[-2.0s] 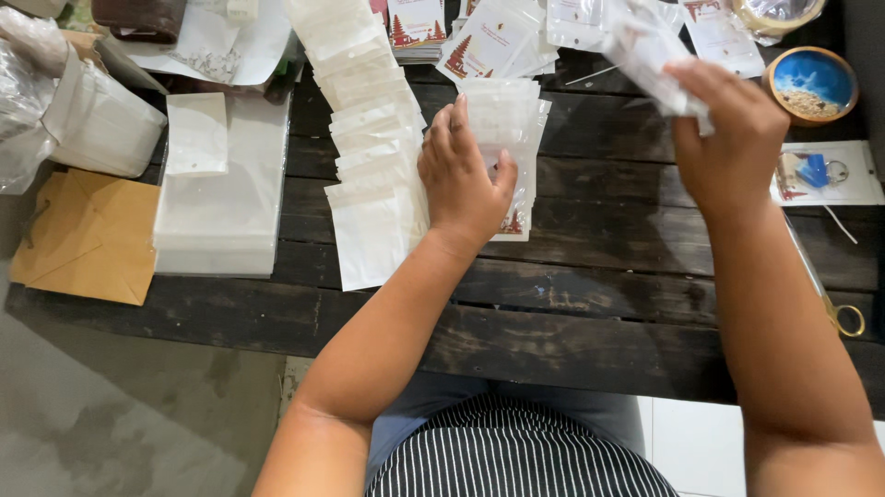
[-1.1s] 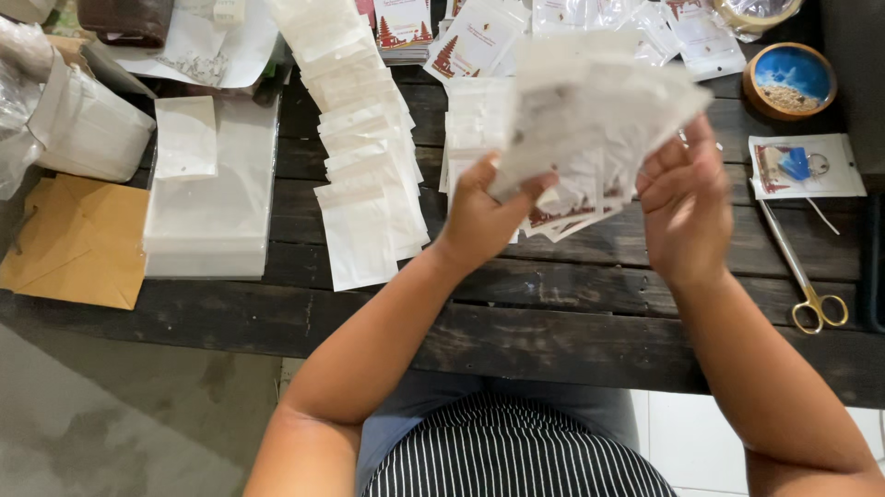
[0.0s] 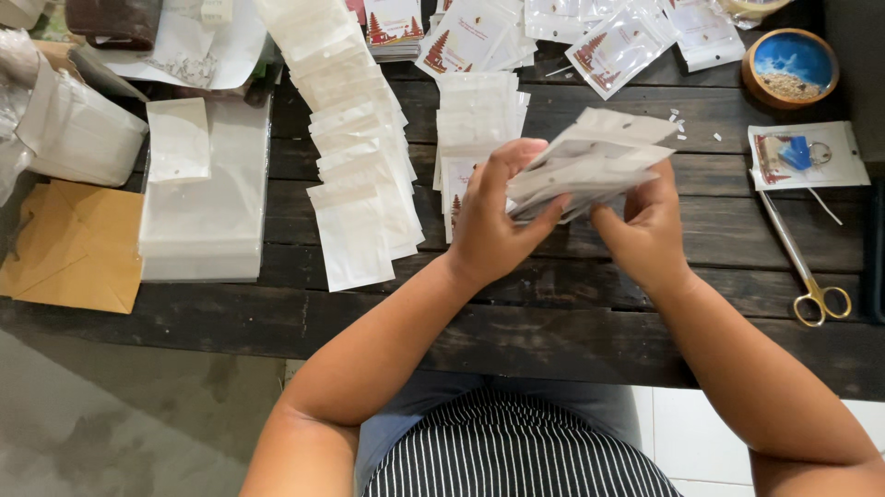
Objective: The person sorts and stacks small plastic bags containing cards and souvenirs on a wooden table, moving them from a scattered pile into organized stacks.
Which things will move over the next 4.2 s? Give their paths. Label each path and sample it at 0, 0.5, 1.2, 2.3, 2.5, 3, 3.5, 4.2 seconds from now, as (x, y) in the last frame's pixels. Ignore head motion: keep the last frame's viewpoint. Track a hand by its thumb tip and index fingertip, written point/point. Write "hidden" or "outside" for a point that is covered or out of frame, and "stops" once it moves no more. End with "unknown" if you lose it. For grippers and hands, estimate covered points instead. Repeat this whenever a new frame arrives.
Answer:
bunch of plastic bags with printed cards: (592, 166) (594, 186) (587, 202) (551, 180) (515, 160) (493, 148) (499, 146) (522, 151)
stack of plastic bags with printed cards: (473, 145) (473, 145) (473, 145) (473, 145) (473, 145) (473, 145) (486, 232) hidden
left hand: (565, 199)/(536, 146) (569, 224)/(543, 132) (580, 235)/(569, 179) (485, 165)/(467, 122) (451, 173)/(427, 112) (453, 165)/(433, 126) (468, 163)/(465, 152) (527, 179)/(492, 137)
right hand: (598, 197)/(623, 135) (596, 214)/(641, 147) (620, 210)/(613, 168) (557, 196)/(565, 156) (522, 174)/(535, 138) (505, 158)/(533, 106) (500, 160)/(509, 110) (545, 174)/(527, 107)

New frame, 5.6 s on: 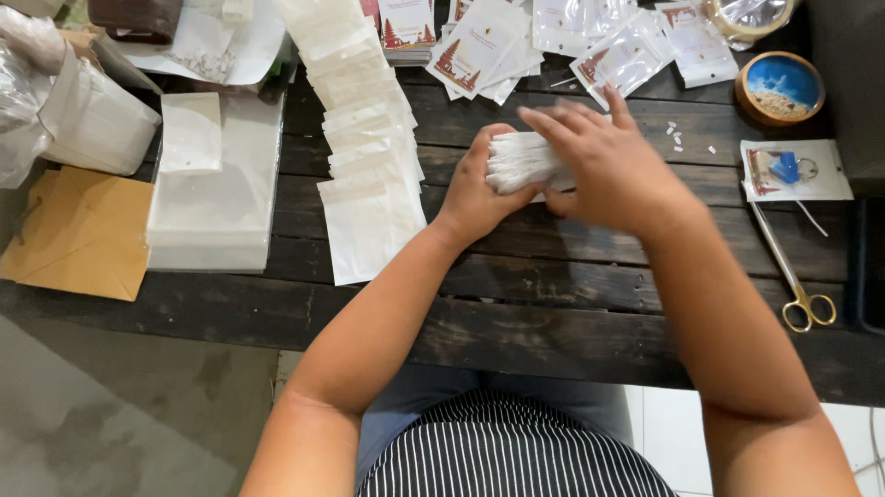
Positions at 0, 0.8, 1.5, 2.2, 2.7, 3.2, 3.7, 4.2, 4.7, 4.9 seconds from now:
bunch of plastic bags with printed cards: (532, 160) (713, 51) (672, 51) (640, 100) (690, 53) (727, 56) (639, 130) (674, 68) (659, 72) (660, 70)
plastic bag with temple card: (622, 58) (626, 61) (541, 77) (487, 92) (483, 100) (510, 124) (473, 137) (476, 112) stops
left hand: (540, 189)/(511, 137) (599, 92)/(588, 70) (527, 105)/(524, 90) (471, 123)/(463, 110) (465, 122)/(456, 117) (493, 148)/(482, 140) (457, 156)/(448, 144) (459, 131)/(449, 123) stops
right hand: (543, 188)/(520, 119) (711, 52)/(709, 42) (670, 57)/(674, 38) (667, 101)/(639, 87) (699, 42)/(716, 37) (623, 25)/outside (612, 185)/(687, 48) (685, 70)/(760, 9) (624, 107)/(675, 79) (627, 110)/(673, 94)

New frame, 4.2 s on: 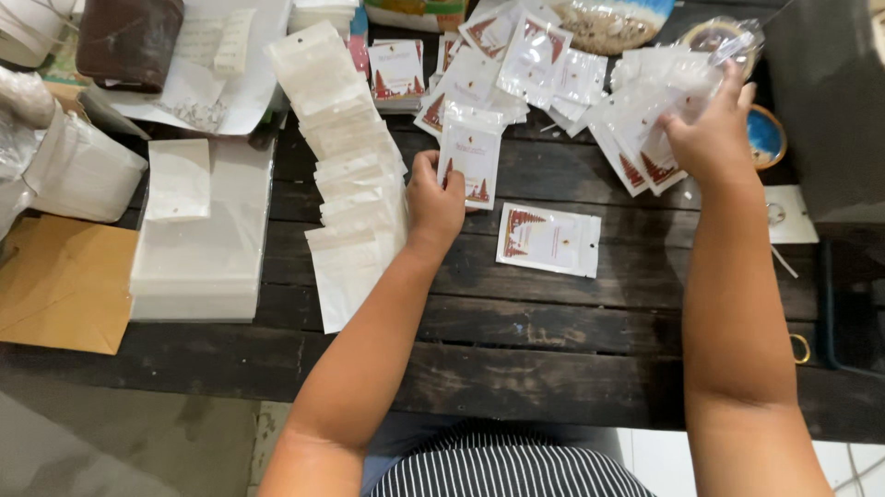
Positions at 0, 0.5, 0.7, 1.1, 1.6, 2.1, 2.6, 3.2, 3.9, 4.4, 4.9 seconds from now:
bunch of plastic bags with printed cards: (653, 117) (639, 121) (640, 118) (656, 111) (654, 121) (669, 149) stops
plastic bag with temple card: (469, 156) (470, 157) (470, 157) (469, 157) (471, 157) (449, 136) (411, 120) (407, 121) (454, 136) hidden hidden
thick bundle of plastic bags with cards: (481, 76) (481, 76) (481, 76) (481, 76) (481, 76) (481, 76) (471, 61) (482, 94) (592, 141) (558, 181) (555, 185)
left hand: (452, 171)/(442, 163) (451, 172)/(444, 164) (451, 172)/(443, 165) (451, 172)/(444, 165) (451, 171)/(444, 164) (430, 161)/(427, 155) (401, 156)/(397, 148) (397, 155)/(391, 143) (441, 171)/(437, 158) (502, 201)/(477, 168) (510, 210)/(492, 172)
right hand: (663, 118)/(728, 67) (608, 150)/(653, 125) (611, 152)/(652, 137) (665, 90)/(673, 101) (671, 111)/(725, 76) (517, 75)/(539, 64) (449, 91)/(528, 63) (516, 123)/(538, 95) (620, 171)/(629, 115) (562, 207)/(624, 137) (566, 203)/(625, 142)

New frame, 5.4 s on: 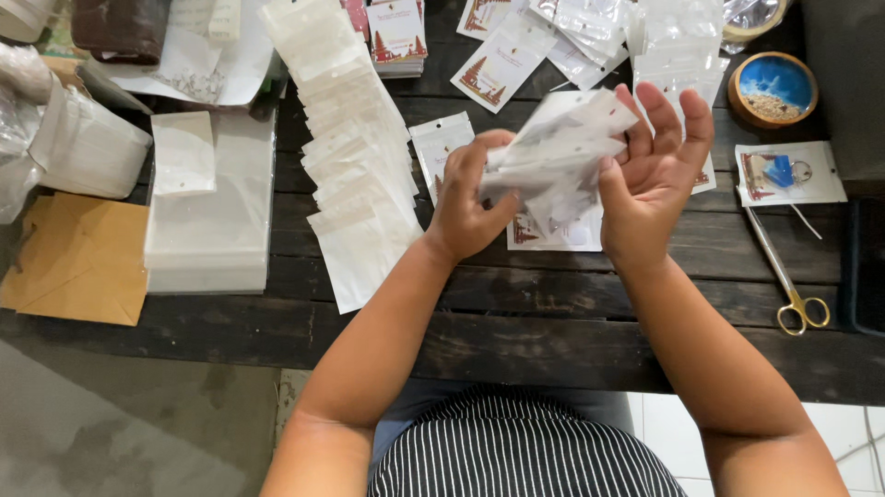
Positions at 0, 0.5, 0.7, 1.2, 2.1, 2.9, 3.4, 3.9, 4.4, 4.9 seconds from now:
thick bundle of plastic bags with cards: (560, 155) (569, 146) (555, 145) (550, 161) (540, 161) (544, 153) (518, 145) (499, 125) (490, 125) (478, 117)
small bunch of plastic bags with cards: (584, 33) (584, 33) (584, 33) (584, 33) (584, 33) (584, 33) (574, 13) (570, 11) (531, 38) (551, 45)
left hand: (520, 192)/(509, 148) (535, 186)/(524, 145) (548, 190)/(508, 129) (543, 189)/(520, 143) (521, 178)/(494, 129) (517, 179)/(505, 136) (515, 175)/(493, 135) (506, 164)/(483, 135) (497, 161)/(467, 129) (486, 153)/(461, 123)
right hand: (607, 161)/(683, 102) (569, 171)/(647, 113) (557, 177)/(641, 109) (570, 176)/(624, 107) (588, 180)/(615, 113) (602, 164)/(638, 102) (574, 66)/(584, 17) (597, 13)/outside (554, 45)/(575, 8) (558, 66)/(578, 28)

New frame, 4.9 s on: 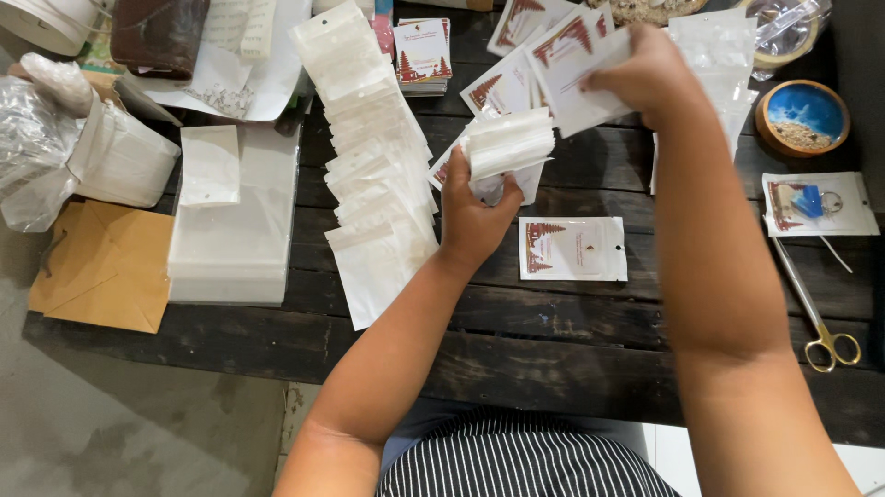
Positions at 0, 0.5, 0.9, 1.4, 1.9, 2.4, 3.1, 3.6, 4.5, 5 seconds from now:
plastic bag with temple card: (573, 248) (573, 248) (573, 248) (573, 254) (568, 253) (568, 253) (568, 253) (568, 253) (573, 275) hidden
thick bundle of plastic bags with cards: (509, 146) (494, 152) (486, 153) (488, 156) (486, 152) (485, 153) (456, 143) (431, 139) (419, 137) (420, 135)
small bunch of plastic bags with cards: (578, 69) (598, 138) (594, 196) (613, 189) (610, 196) (625, 180) (605, 166) (496, 214) (534, 248) (496, 188)
left hand: (510, 176)/(487, 145) (497, 173)/(475, 138) (498, 170)/(468, 139) (501, 177)/(474, 146) (502, 176)/(475, 147) (492, 169)/(457, 135) (458, 158)/(422, 133) (428, 153)/(402, 124) (414, 140)/(389, 127) (406, 154)/(388, 128)
right hand: (585, 90)/(606, 53) (632, 154)/(637, 119) (603, 215)/(618, 142) (608, 207)/(627, 185) (609, 211)/(646, 168) (627, 190)/(631, 176) (652, 175)/(626, 152) (509, 212)/(496, 176) (561, 272)/(549, 218) (532, 174)/(496, 158)

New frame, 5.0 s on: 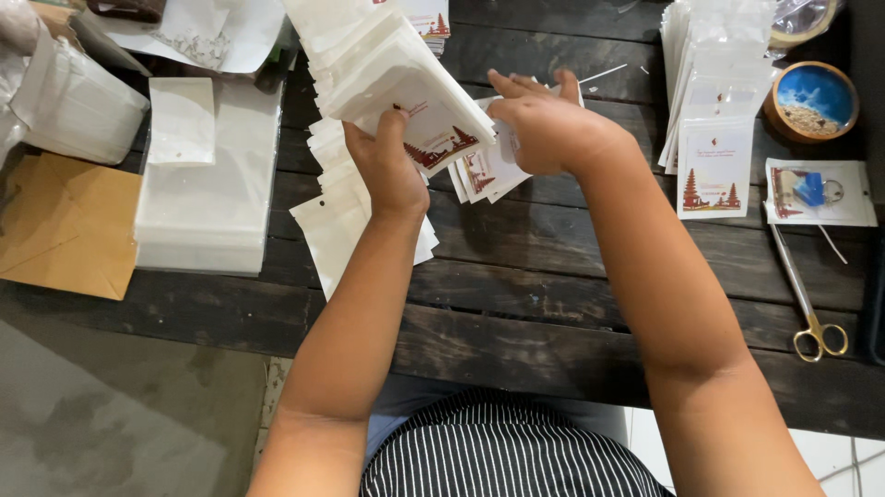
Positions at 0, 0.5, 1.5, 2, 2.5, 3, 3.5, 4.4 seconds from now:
thick bundle of plastic bags with cards: (413, 94) (529, 150) (536, 113) (526, 123) (521, 129) (496, 107) (604, 41) (570, 50)
small bunch of plastic bags with cards: (492, 159) (535, 196) (588, 76) hidden hidden hidden hidden hidden
left hand: (398, 115)/(379, 84) (507, 177)/(509, 134) (526, 160)/(481, 77) (525, 165)/(497, 99) (533, 166)/(505, 105) (510, 142)/(459, 88) (518, 152)/(480, 84) (286, 217)/(243, 192)
right hand: (532, 145)/(493, 127) (551, 156)/(538, 152) (554, 122)/(618, 54) (557, 135)/(579, 65) (515, 171)/(511, 97) (521, 158)/(539, 74) (626, 37)/outside (434, 36)/(449, 17)

